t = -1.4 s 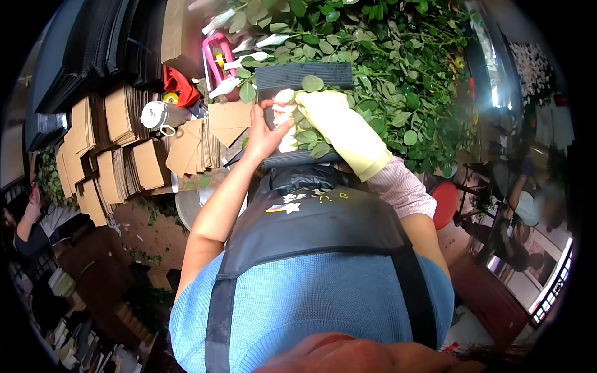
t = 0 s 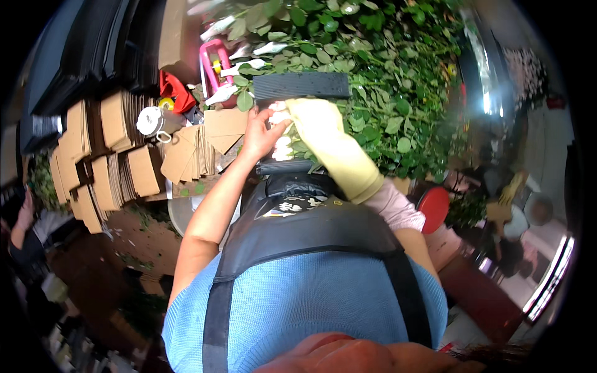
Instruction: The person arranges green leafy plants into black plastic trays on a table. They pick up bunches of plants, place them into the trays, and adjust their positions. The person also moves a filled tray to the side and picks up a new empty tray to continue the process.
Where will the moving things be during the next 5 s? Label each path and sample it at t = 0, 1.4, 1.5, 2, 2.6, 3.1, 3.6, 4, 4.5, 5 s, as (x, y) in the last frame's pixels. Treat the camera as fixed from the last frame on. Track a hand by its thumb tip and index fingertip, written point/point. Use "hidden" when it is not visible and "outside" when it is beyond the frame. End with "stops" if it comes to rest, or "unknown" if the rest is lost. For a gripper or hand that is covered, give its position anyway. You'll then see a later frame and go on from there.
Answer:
brown cardboard piece: (224, 131) (301, 131) (292, 129) (290, 136) (287, 130) (283, 111) hidden hidden hidden hidden
black stapler: hidden hidden hidden hidden hidden hidden hidden (254, 154) (255, 129) (265, 133)
left hand: (288, 124)/(281, 114) (251, 134)/(248, 126) (259, 133)/(258, 123) (291, 153)/(291, 111) (293, 113)/(289, 104) (291, 152)/(299, 136) (296, 146)/(298, 135) (246, 169)/(235, 157) (238, 157)/(243, 134) (244, 157)/(247, 140)
right hand: (290, 116)/(289, 110) (319, 136)/(322, 140) (309, 132)/(313, 135) (331, 176)/(337, 186) (305, 130)/(299, 110) (301, 82)/(298, 60) (296, 119)/(303, 117) (302, 123)/(299, 114) stops

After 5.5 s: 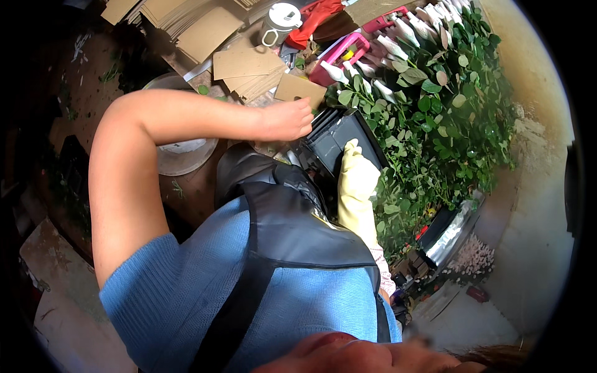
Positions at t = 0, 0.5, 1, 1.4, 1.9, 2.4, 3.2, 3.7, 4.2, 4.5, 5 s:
rose bouquet in black corrugated wrapper: (342, 145) (341, 146) (343, 148) (358, 160) (345, 149) (339, 146) (341, 148) (345, 152) (345, 154) (340, 150) (340, 150)
black stapler: (319, 121) (318, 123) (318, 123) (328, 156) (372, 190) (344, 189) (324, 103) (304, 114) stops
leafy rose stem with white-sleeved bud: hidden hidden hidden hidden hidden hidden hidden (368, 107) (369, 105) (381, 98) (404, 119)
left hand: (297, 127)/(298, 121) (322, 87)/(322, 82) (316, 90)/(320, 86) (324, 186)/(348, 147) (331, 172)/(363, 157) (334, 169)/(358, 163) (326, 125)/(327, 96) (327, 73)/(315, 62) (328, 68)/(321, 58) (354, 60)/(345, 53) (371, 76)/(366, 72)
right hand: (352, 152)/(353, 145) (351, 154)/(353, 141) (347, 157)/(356, 142) (322, 172)/(353, 140) (364, 187)/(368, 178) (339, 206)/(353, 190) (364, 168)/(379, 159) (362, 177)/(364, 162) (355, 176)/(356, 161) (367, 137)/(377, 119) (419, 147)/(422, 136)

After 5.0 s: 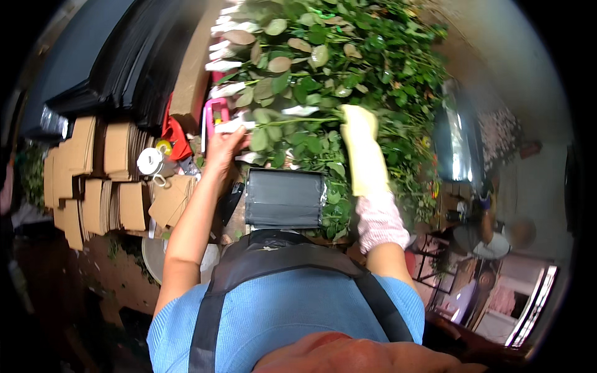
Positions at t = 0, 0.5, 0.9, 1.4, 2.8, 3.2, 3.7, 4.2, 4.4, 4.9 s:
left hand: (243, 126)/(241, 123) (217, 143)/(213, 142) (225, 140)/(219, 138) (232, 140)/(224, 140) (233, 157)/(234, 162) (253, 156)/(258, 150) (321, 160)/(337, 146) (226, 165)/(223, 158) (215, 146)/(210, 148) (224, 156)/(219, 162)
right hand: (349, 121)/(343, 109) (360, 139)/(362, 117) (268, 163)/(260, 149) (230, 126)/(228, 120) (236, 206)/(236, 214) (280, 227)/(269, 234) (319, 228)/(308, 232) (314, 232)/(308, 236) (314, 235)/(317, 238) (313, 241)/(311, 239)

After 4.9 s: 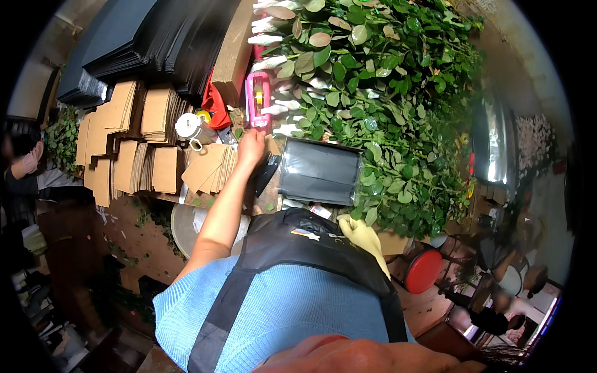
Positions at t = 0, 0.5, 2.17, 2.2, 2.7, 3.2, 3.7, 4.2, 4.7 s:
rose bouquet in black corrugated wrapper: (320, 172) (322, 171) (400, 336) (403, 345) outside outside outside outside outside
left hand: (264, 129)/(258, 135) (320, 162)/(306, 165) (392, 354)/(416, 338) (394, 363)/(417, 348) (440, 365)/outside outside outside outside outside
right hand: (345, 221)/(343, 220) (348, 225)/(349, 227) (407, 337)/(414, 325) (408, 343)/(415, 332) outside/(416, 372) outside outside outside outside

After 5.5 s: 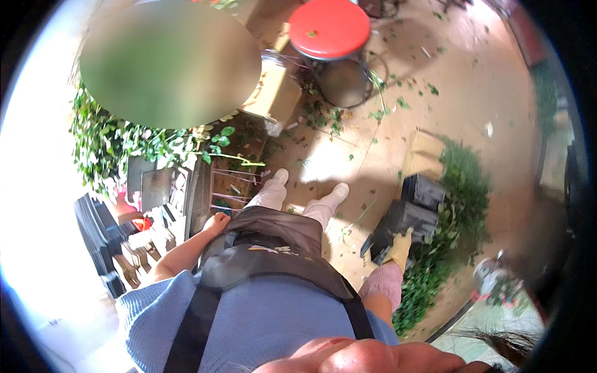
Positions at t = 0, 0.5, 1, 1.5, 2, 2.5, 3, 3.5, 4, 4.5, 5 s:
long leafy rose stem: (205, 153) (205, 153) (159, 114) (156, 128) hidden hidden hidden hidden hidden hidden hidden
black corrugated wrapper sheet: hidden hidden hidden hidden (87, 275) (96, 275) (65, 262) (61, 184) (63, 182) (61, 197) (97, 213)
left hand: (230, 217)/(227, 219) (220, 208)/(224, 209) (196, 217)/(198, 215) (182, 216)/(187, 218) (116, 247)/(115, 249) (118, 285)/(114, 285) (75, 236)/(73, 239) (87, 206)/(76, 205) (114, 208)/(102, 191) (121, 201)/(117, 194) (134, 198)/(132, 192)
right hand: (399, 233)/(408, 227) (196, 154)/(185, 124) (160, 115)/(163, 115) (159, 107)/(149, 111) (150, 118)/(138, 117) (129, 169)/(125, 163) (107, 210)/(89, 195) (58, 137)/(59, 131) (30, 152)/(28, 147) (52, 177)/(50, 176) (96, 181)/(94, 181)

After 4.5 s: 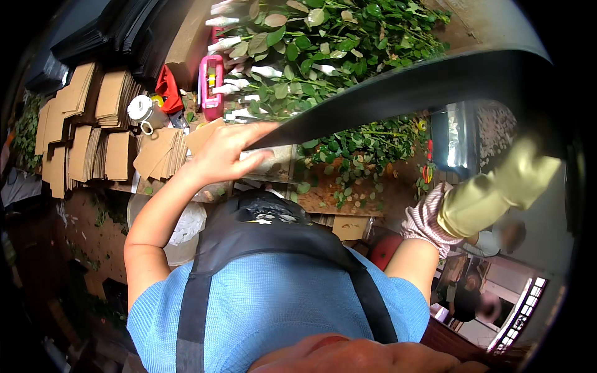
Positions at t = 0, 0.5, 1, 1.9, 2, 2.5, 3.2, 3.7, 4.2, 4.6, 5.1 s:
black corrugated wrapper sheet: (401, 93) (275, 151) (260, 158) (264, 151) (267, 150) (279, 136) (274, 152) stops
brown cardboard piece: (202, 136) (202, 136) (202, 136) (202, 136) (202, 136) (200, 144) (259, 155) (256, 155) (247, 151) (252, 149) (248, 155)
leafy rose stem with white-sleeved bud: hidden hidden hidden hidden hidden hidden (328, 81) (328, 81) (328, 81) (330, 93) (315, 98)
left hand: (268, 155)/(273, 127) (264, 163)/(287, 182) (231, 161)/(225, 160) (267, 172)/(273, 140) (268, 172)/(274, 139) (270, 164)/(276, 137) (242, 170)/(246, 144) (251, 168)/(254, 153) (240, 172)/(251, 156) stops
right hand: (453, 87)/(460, 74) (330, 127)/(329, 113) (282, 126)/(286, 124) (271, 177)/(259, 137) (271, 191)/(261, 172) (208, 137)/(201, 126) (264, 151)/(264, 154) (260, 152)/(268, 161) (345, 130)/(341, 123) (357, 103)/(361, 99) (340, 129)/(338, 123)

